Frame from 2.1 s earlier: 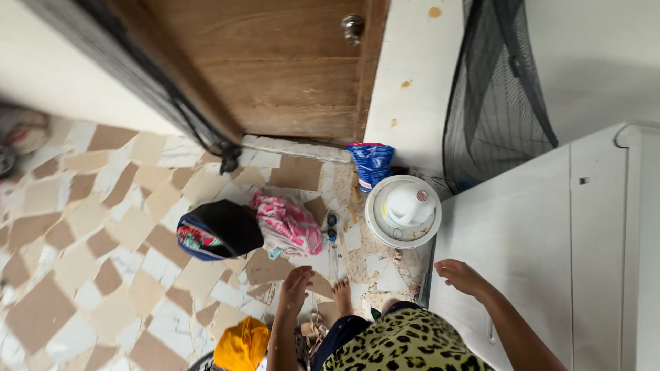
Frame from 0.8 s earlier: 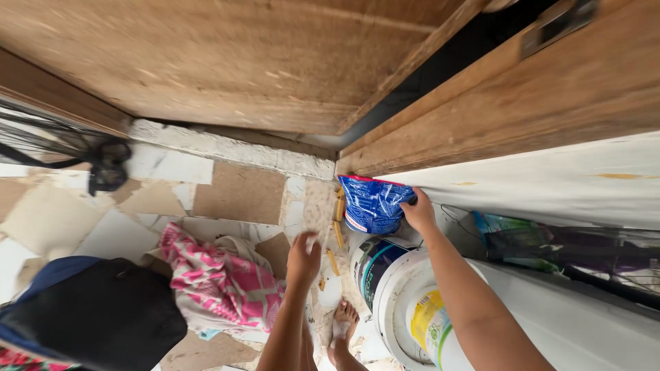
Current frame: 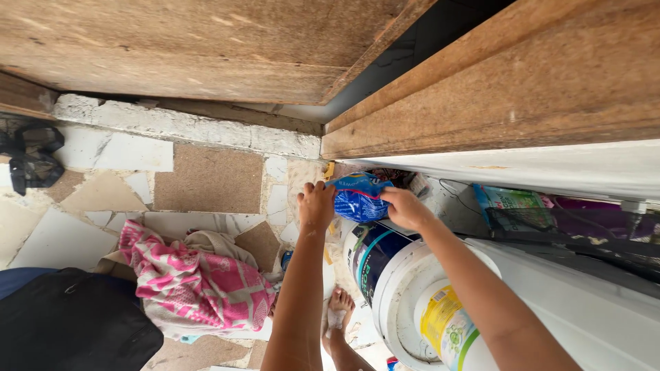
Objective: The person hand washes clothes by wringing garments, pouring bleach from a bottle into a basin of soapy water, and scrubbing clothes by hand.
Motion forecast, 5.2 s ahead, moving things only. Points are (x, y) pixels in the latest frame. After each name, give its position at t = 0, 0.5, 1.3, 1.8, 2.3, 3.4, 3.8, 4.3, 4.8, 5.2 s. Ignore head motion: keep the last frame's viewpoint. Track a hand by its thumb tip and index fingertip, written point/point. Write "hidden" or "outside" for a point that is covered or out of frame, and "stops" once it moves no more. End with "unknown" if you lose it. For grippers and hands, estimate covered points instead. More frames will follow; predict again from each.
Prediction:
left hand: (336, 192)/(332, 192) (334, 204)/(333, 203) (339, 204)/(339, 204) (344, 199)/(346, 199) (349, 199)/(347, 202) (350, 199)/(342, 203) (346, 196)/(339, 200) (388, 179)/(383, 176) (331, 330)/(336, 324) outside
right hand: (391, 203)/(379, 194) (388, 200)/(389, 195) (375, 205)/(378, 211) (374, 192)/(371, 195) (367, 192)/(367, 192) (389, 196)/(388, 195) (384, 190)/(384, 187) (432, 191)/(439, 197) (617, 281)/(633, 322) unknown

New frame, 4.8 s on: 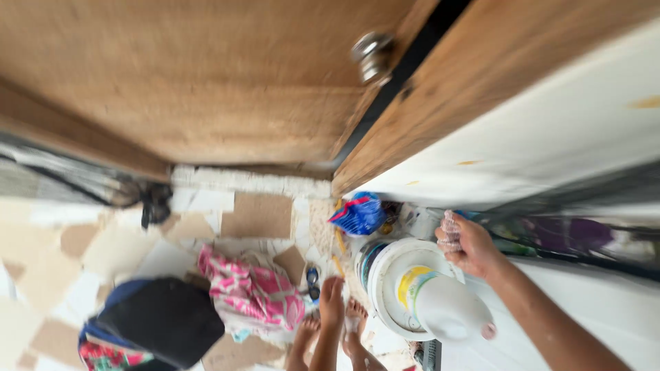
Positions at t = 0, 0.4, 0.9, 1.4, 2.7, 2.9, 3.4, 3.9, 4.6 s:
left hand: (338, 280)/(342, 279) (415, 328)/(424, 333) outside outside outside outside outside outside outside
right hand: (452, 216)/(456, 231) outside outside outside outside outside outside outside outside

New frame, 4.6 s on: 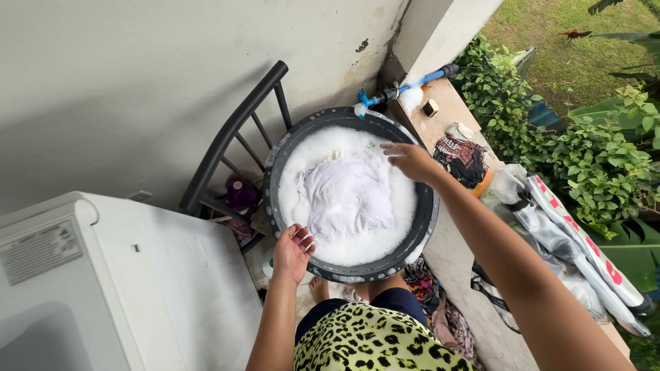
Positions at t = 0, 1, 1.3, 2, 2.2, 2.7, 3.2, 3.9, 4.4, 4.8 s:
pale lavender-white garment: (349, 197) (343, 183) (346, 184) (345, 188) (343, 194) (345, 217) (343, 195) (332, 194) (339, 190) (341, 188)
left hand: (293, 229)/(298, 230) (321, 200)/(317, 199) (326, 202)/(329, 204) (334, 208)/(336, 214) (344, 219)/(342, 221) (351, 238)/(342, 238) (312, 196)/(324, 196) (354, 206)/(361, 205) (347, 191)/(357, 200) (322, 189)/(333, 191)
right hand: (392, 158)/(384, 144) (355, 191)/(361, 174) (363, 197)/(364, 180) (377, 193)/(386, 185) (375, 203)/(378, 206) (372, 249)/(374, 242) (378, 206)/(378, 202) (348, 189)/(350, 195) (362, 175)/(363, 182) (366, 201)/(365, 196)

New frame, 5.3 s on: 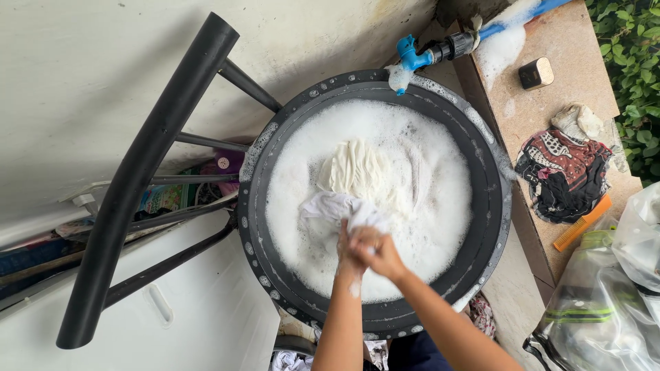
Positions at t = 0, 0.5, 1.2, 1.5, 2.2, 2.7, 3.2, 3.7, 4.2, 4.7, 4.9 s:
pale lavender-white garment: (349, 212) (355, 224) (355, 227) (350, 221) (348, 225) (369, 260) (367, 238) (360, 235) (365, 251) (359, 237) (377, 252)
left hand: (355, 224)/(371, 220) (358, 233)/(373, 232) (346, 233)/(364, 228) (351, 240)/(367, 239) (362, 242)/(377, 242) (350, 241)/(355, 232) (361, 223)/(374, 219) (343, 226)/(362, 222) (360, 291)/(355, 272) (335, 235)/(354, 220) (357, 235)/(371, 223)
right hand: (355, 239)/(358, 245) (348, 244)/(353, 255) (337, 276)/(353, 273) (356, 246)/(362, 256) (360, 201)/(361, 217) (396, 271)/(395, 259) (350, 209)/(359, 219) (345, 240)/(348, 257) (372, 215)/(381, 220) (340, 262)/(340, 261) (344, 217)/(353, 232)

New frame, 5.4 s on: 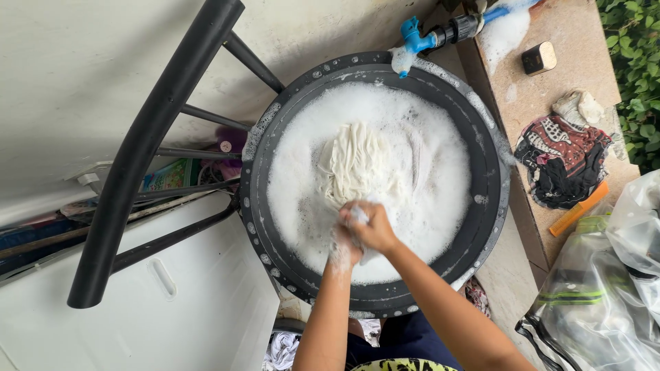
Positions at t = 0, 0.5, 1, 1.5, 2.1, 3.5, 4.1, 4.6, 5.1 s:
pale lavender-white garment: (357, 217) (347, 224) (367, 200) (360, 198) (363, 194) (359, 242) (351, 170) (353, 169) (355, 165)
left hand: (344, 214)/(362, 206) (301, 222)/(347, 203) (300, 198)/(293, 167) (325, 246)/(305, 217) (295, 228)/(298, 219) (306, 314)/(295, 315) (319, 196)/(285, 176) (307, 206)/(306, 206) (318, 188)/(322, 182)
right hand: (343, 209)/(345, 218) (410, 176)/(392, 189) (445, 169)/(438, 175) (417, 217)/(414, 195) (467, 186)/(449, 185) (449, 289)/(436, 279) (395, 175)/(421, 144) (399, 201)/(411, 194) (403, 203)/(399, 186)

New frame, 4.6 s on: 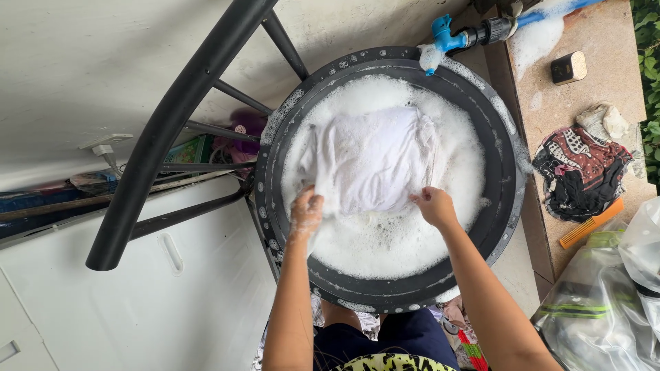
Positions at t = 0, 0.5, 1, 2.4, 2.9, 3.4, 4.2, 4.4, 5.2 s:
pale lavender-white garment: (369, 163) (374, 159) (364, 172) (359, 208) (366, 200) (362, 199) (362, 195) (363, 194) (366, 191)
left hand: (321, 195)/(320, 195) (336, 178)/(339, 172) (354, 194)/(370, 196) (331, 216)/(356, 211) (352, 218)/(366, 211) (359, 217)/(368, 220) (349, 205)/(361, 201) (357, 214)/(372, 211) (354, 187)/(374, 180)
right hand: (412, 199)/(425, 194) (418, 201)/(415, 184) (378, 179)/(374, 180) (394, 251)/(396, 253) (349, 239)/(347, 238) (348, 227)/(352, 233) (355, 243)/(362, 241) (360, 238)/(359, 222) (357, 193)/(368, 202)

